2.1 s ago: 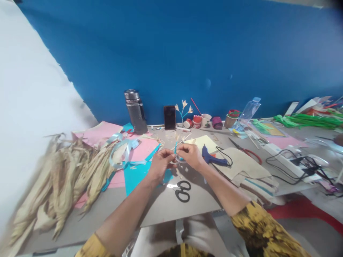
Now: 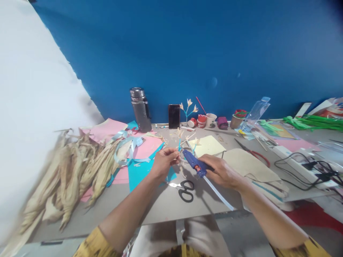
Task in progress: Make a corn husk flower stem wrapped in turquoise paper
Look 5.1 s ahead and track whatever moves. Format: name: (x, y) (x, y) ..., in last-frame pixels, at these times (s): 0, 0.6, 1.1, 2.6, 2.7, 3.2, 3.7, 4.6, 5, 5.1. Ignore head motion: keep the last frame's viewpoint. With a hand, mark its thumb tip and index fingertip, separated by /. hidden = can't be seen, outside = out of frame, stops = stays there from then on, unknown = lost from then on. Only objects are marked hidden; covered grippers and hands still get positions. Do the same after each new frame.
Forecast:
corn husk flower with turquoise stem: (179, 145) (178, 144) (187, 147) (183, 144) (181, 144) (153, 129) (165, 129) (160, 124) (156, 131) (157, 132)
corn husk flower with turquoise stem: (195, 148) (195, 148) (195, 148) (195, 148) (195, 148) (195, 148) (195, 148) (179, 125) (167, 131) (169, 131)
blue hot glue gun: (195, 163) (213, 155) (220, 158) stops
left hand: (181, 153)/(178, 155) (180, 152)/(177, 153) (187, 157)/(184, 160) (186, 155)/(182, 159) (184, 154)/(180, 157) (160, 136)/(155, 138) (174, 140)/(168, 139) (171, 130)/(166, 132) (168, 134)/(165, 137) (170, 135)/(166, 137)
right hand: (203, 171)/(196, 164) (217, 160)/(217, 157) (189, 155)/(188, 156) (196, 152)/(196, 156) (205, 154)/(205, 160) (234, 158)/(230, 159) (201, 165)/(203, 169) (181, 142)/(184, 146) (168, 150)/(171, 155) (168, 149)/(171, 155)

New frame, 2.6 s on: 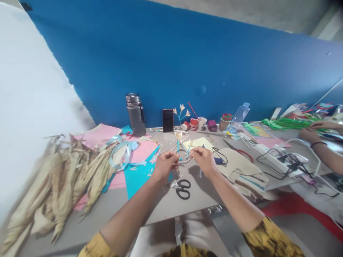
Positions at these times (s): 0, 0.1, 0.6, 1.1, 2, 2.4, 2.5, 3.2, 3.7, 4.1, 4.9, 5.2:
corn husk flower with turquoise stem: (178, 146) (177, 145) (151, 132) (161, 132) (157, 127) (152, 135) (153, 135) (166, 138) (167, 139) (172, 138) (164, 136) (166, 137)
corn husk flower with turquoise stem: (189, 148) (189, 148) (189, 148) (189, 148) (173, 128) (163, 134) (165, 134) (179, 138) (182, 139) (182, 139) stops
left hand: (182, 156)/(178, 159) (180, 154)/(176, 158) (158, 138)/(153, 141) (171, 141)/(164, 141) (167, 133)/(162, 135) (164, 137)/(161, 140) (166, 138)/(162, 140) (174, 143)/(172, 145) (175, 143)/(171, 146) (175, 143)/(171, 146) (173, 142)/(166, 141) (175, 143)/(168, 144)
right hand: (191, 152)/(191, 156) (199, 153)/(199, 159) (224, 156)/(220, 157) (196, 164)/(197, 168) (177, 143)/(179, 148) (165, 151)/(167, 157) (164, 151)/(167, 157) (174, 143)/(177, 147) (175, 142)/(177, 146) (175, 144)/(175, 147) (174, 149)/(174, 151) (174, 147)/(175, 150)

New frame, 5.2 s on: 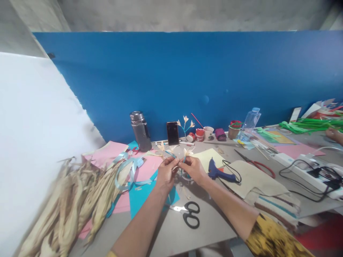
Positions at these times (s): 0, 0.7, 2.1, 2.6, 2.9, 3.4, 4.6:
corn husk flower with turquoise stem: (185, 156) (185, 156) (178, 153) (180, 155) (181, 155) stops
left hand: (180, 159)/(173, 160) (176, 157)/(173, 161) (172, 156)/(171, 160) (175, 157)/(173, 162) stops

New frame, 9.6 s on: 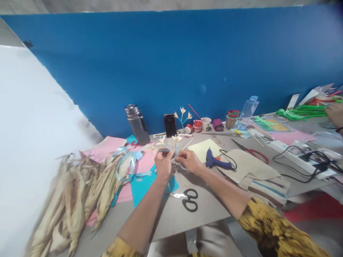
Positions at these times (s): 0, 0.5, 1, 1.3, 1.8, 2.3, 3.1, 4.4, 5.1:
corn husk flower with turquoise stem: (176, 146) (176, 146) (177, 145) (177, 144) (177, 144) (176, 146) (179, 148) (183, 149) (182, 145)
left hand: (173, 150)/(170, 151) (173, 150)/(170, 150) (174, 151)/(171, 151) (175, 151)/(173, 155) (180, 153)/(177, 154) (171, 150)/(175, 154) (175, 152)/(179, 151) (180, 152)/(181, 151) (177, 149)/(175, 150)
right hand: (176, 159)/(178, 161) (175, 158)/(178, 160) (175, 158)/(178, 160) (175, 157)/(179, 160) (178, 158)/(179, 159) (177, 160)/(178, 160) (175, 159)/(178, 159) (178, 155)/(178, 157) (179, 152)/(179, 153)

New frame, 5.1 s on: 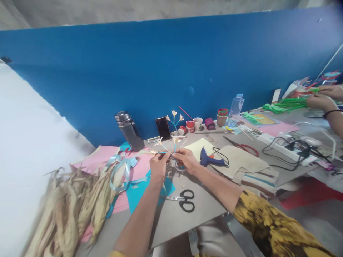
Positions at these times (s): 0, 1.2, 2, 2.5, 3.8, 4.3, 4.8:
left hand: (170, 152)/(169, 152) (173, 155)/(172, 153) (171, 154)/(170, 154) (170, 153)/(169, 154) (172, 155)/(172, 159) (170, 156)/(172, 158) (168, 155)/(169, 157)
right hand: (172, 155)/(173, 156) (174, 152)/(175, 152) (171, 156)/(173, 159) (171, 158)/(173, 155) (173, 158)/(175, 160) (173, 158)/(176, 161) (170, 162)/(173, 153)

